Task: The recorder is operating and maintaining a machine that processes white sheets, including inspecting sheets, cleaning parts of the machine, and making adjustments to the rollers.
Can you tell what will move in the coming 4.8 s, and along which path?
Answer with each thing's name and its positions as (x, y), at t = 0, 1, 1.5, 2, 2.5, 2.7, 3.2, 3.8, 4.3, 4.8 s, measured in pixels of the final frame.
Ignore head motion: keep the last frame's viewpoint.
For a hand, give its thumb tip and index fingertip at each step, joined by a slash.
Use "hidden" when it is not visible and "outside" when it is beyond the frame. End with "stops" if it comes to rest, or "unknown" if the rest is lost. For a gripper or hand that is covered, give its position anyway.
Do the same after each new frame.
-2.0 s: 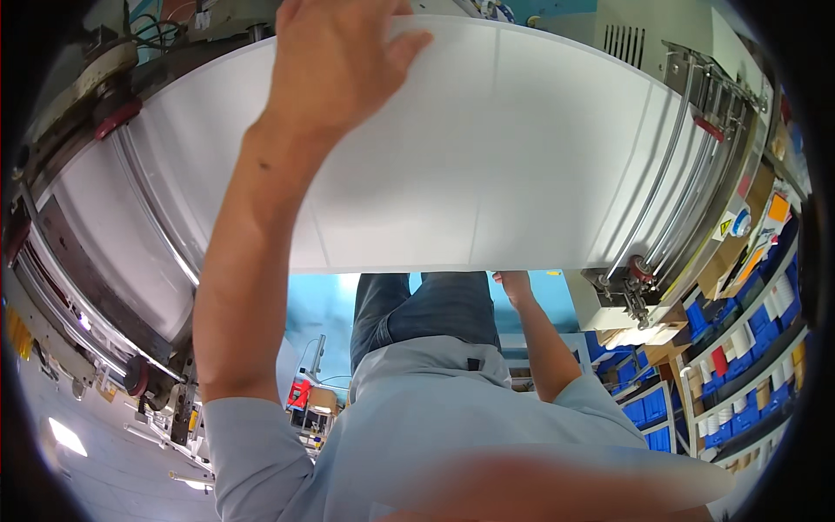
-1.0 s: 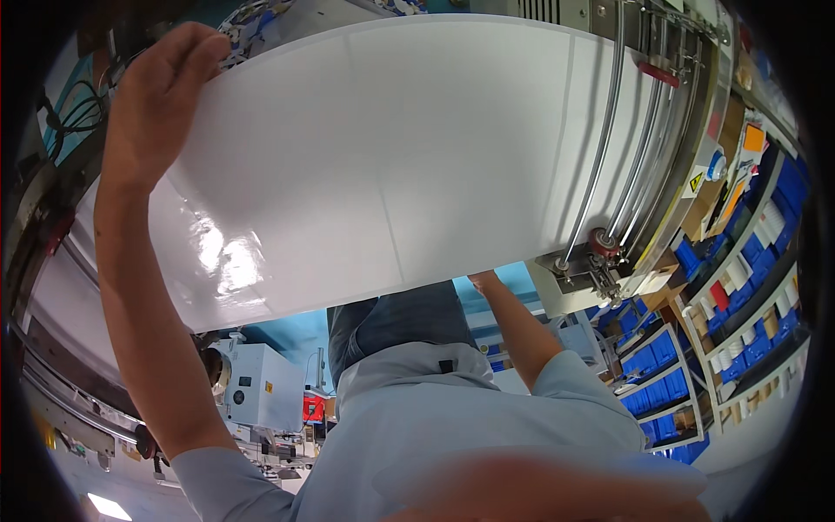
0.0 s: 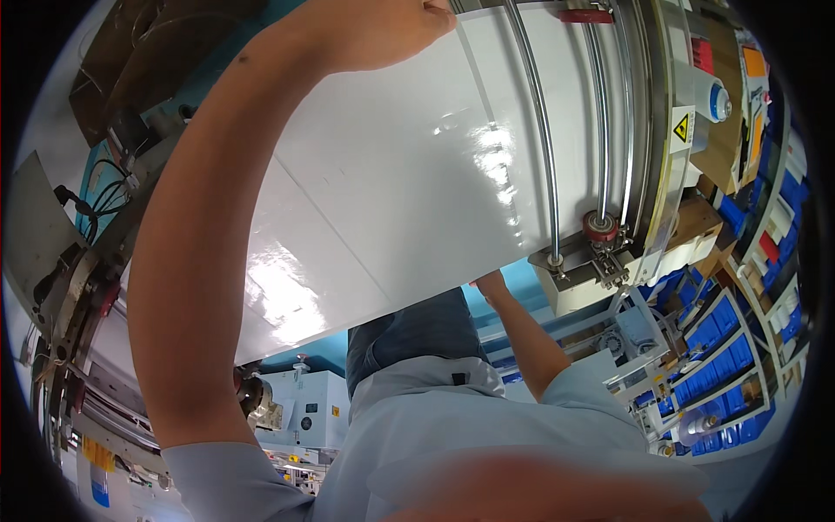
left hand: (449, 14)/(422, 26) (452, 23)/(443, 23) (391, 37)/(381, 44) (381, 37)/(368, 51) (406, 24)/(389, 40) (372, 41)/(361, 57) (412, 37)/(397, 40) (382, 56)/(390, 52) (388, 42)/(401, 43) (147, 151)/(161, 148)
right hand: (471, 264)/(467, 265) (471, 257)/(468, 259) (475, 255)/(471, 259) (477, 253)/(473, 255) (477, 253)/(473, 254) (479, 254)/(474, 256) (482, 256)/(481, 255) (486, 241)/(483, 239) (489, 243)/(488, 241) (484, 248)/(482, 248)

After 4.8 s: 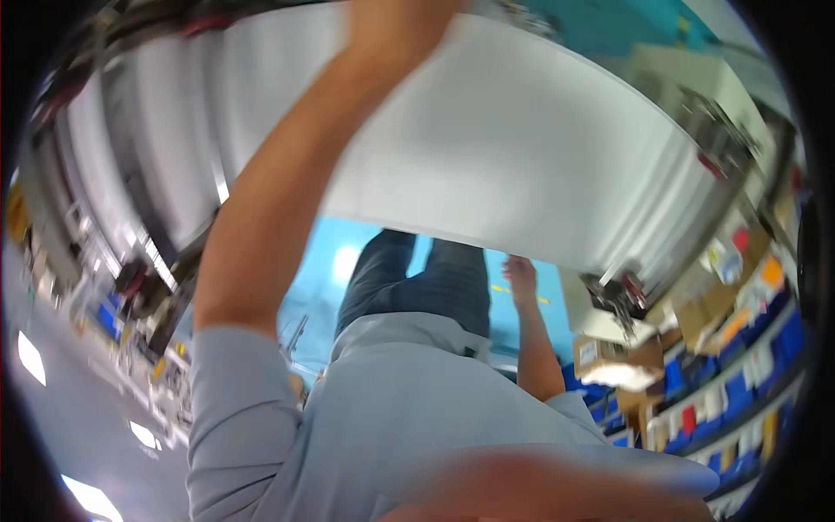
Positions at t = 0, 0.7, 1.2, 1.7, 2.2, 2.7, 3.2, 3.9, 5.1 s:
left hand: outside (370, 217)/(372, 215) (381, 198)/(380, 191) (369, 193)/(363, 181) (372, 193)/(374, 191) (366, 216)/(362, 205) (308, 308)/(321, 291) (178, 304)/(179, 297) (112, 235)/(111, 235)
right hand: (511, 259)/(506, 258) (648, 81)/(649, 77) (656, 91)/(660, 96) (665, 73)/(658, 69) (476, 160)/(477, 150) (380, 280)/(381, 274) (323, 301)/(322, 299) (219, 305)/(220, 298) (162, 295)/(163, 293)

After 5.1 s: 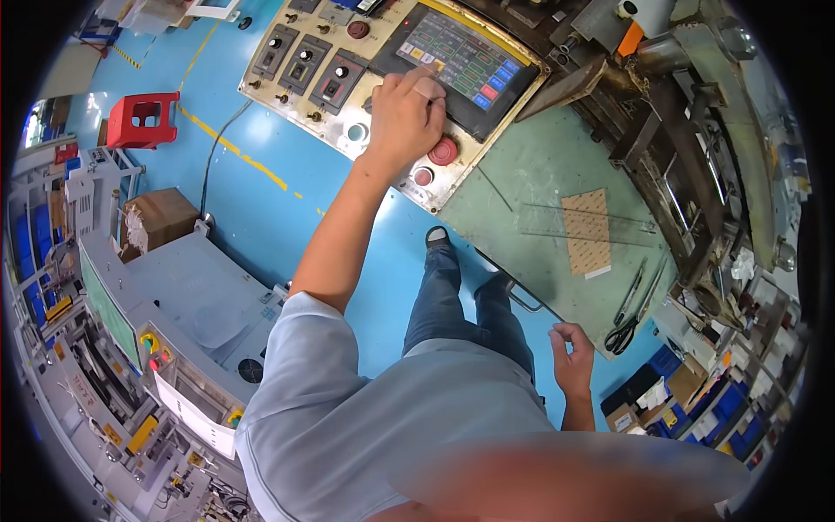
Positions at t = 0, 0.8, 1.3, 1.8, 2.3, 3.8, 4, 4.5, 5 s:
tangled bundle of white trim strips: (744, 265) (744, 265) (744, 265) (744, 265) (740, 267) (757, 281) (762, 279) (771, 269) (757, 265)
left hand: (438, 101)/(440, 96) (391, 148)/(367, 124) (383, 137)/(352, 121) (334, 116)/(309, 111) (337, 115)/(313, 112) (734, 360)/(754, 345) (752, 297)/(776, 284) (765, 271)/(757, 251) (758, 276)/(747, 252)
right hand: (555, 333)/(557, 330) (576, 340)/(577, 336) (680, 365)/(682, 361) (730, 276)/(751, 254) (733, 265)/(741, 250) (750, 279)/(758, 261) (754, 281)/(763, 262) (757, 278)/(768, 250) (736, 261)/(757, 234)

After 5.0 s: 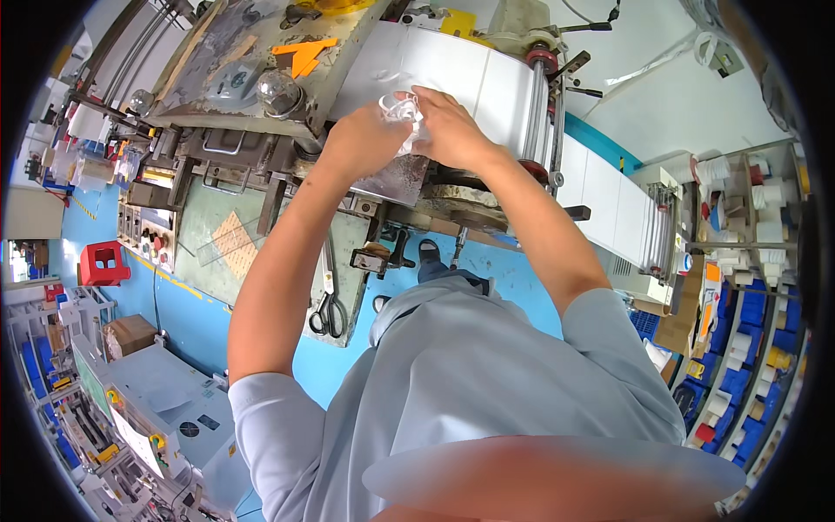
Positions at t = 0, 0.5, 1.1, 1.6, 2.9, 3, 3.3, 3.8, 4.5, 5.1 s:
tangled bundle of white trim strips: (402, 120) (370, 134) (330, 154) (322, 126) (258, 157) (242, 173) (190, 233) (131, 241) (65, 286) (213, 72)
left hand: (408, 128)/(386, 125) (381, 137)/(362, 135) (319, 159)/(324, 154) (293, 119)/(333, 95) (221, 173)/(241, 134) (203, 189)/(223, 148) (165, 255)/(175, 200) (118, 273)/(128, 193) (61, 339)/(50, 241) (252, 81)/(213, 85)
right hand: (415, 146)/(400, 93) (394, 143)/(378, 114) (365, 160)/(372, 127) (474, 83)/(472, 56) (427, 88)/(421, 72) (420, 94)/(411, 78) (467, 71)/(452, 59) (452, 78)/(448, 64) (455, 71)/(465, 44) (384, 123)/(369, 108)

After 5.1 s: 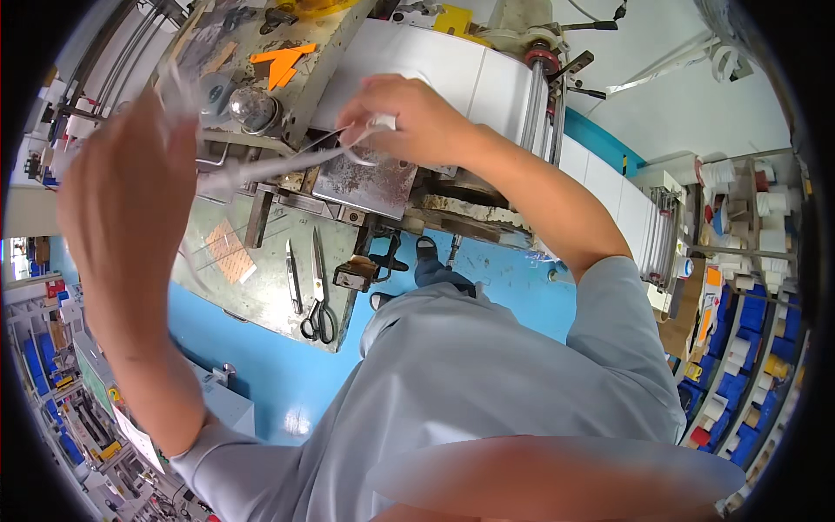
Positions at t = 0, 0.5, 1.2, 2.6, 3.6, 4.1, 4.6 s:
tangled bundle of white trim strips: (163, 117) (206, 286) (205, 317) (345, 304) (215, 392) (188, 370) (248, 175)
left hand: (202, 123)/(167, 128) (203, 264)/(210, 242) (198, 356)/(194, 279) (339, 323)/(330, 313) (223, 401)/(228, 386) (200, 417)/(198, 365) (237, 220)/(219, 190)
right hand: (359, 140)/(342, 125) (314, 161)/(313, 147) (469, 63)/(465, 40) (459, 109)/(453, 82) (439, 162)/(469, 122) (445, 151)/(494, 105) (372, 176)/(370, 166)

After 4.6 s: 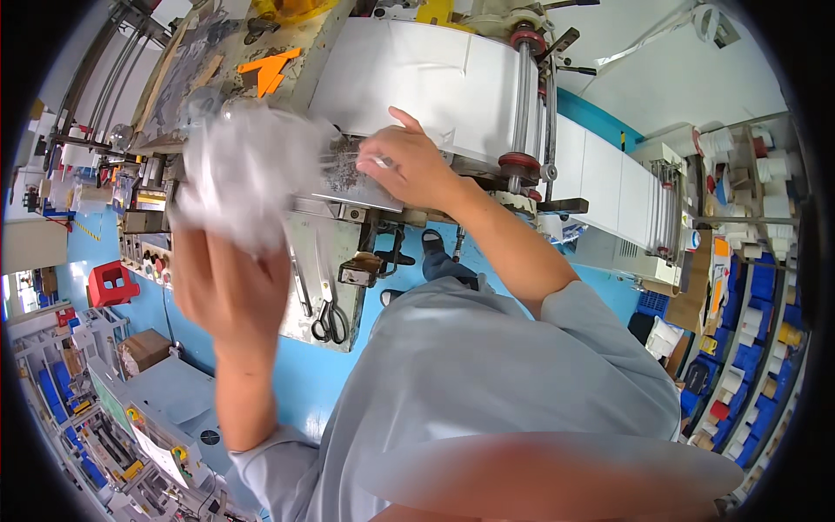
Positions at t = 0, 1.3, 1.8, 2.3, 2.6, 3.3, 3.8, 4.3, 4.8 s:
tangled bundle of white trim strips: (248, 170) (237, 347) (319, 223) (351, 219) (347, 206) (263, 275) (194, 288) (318, 228) (306, 237)
left hand: (239, 214)/(220, 187) (212, 359)/(230, 330) (339, 236)/(302, 232) (363, 222)/(338, 219) (367, 232)/(324, 191) (255, 295)/(251, 281) (178, 333)/(184, 271) (291, 214)/(286, 235) (289, 233)/(296, 223)
right hand: (371, 169)/(369, 158) (335, 222)/(319, 210) (367, 214)/(351, 194) (386, 216)/(348, 189) (379, 205)/(347, 181) (325, 227)/(310, 217) (337, 219)/(319, 206) (333, 201)/(324, 186) (349, 202)/(335, 170)

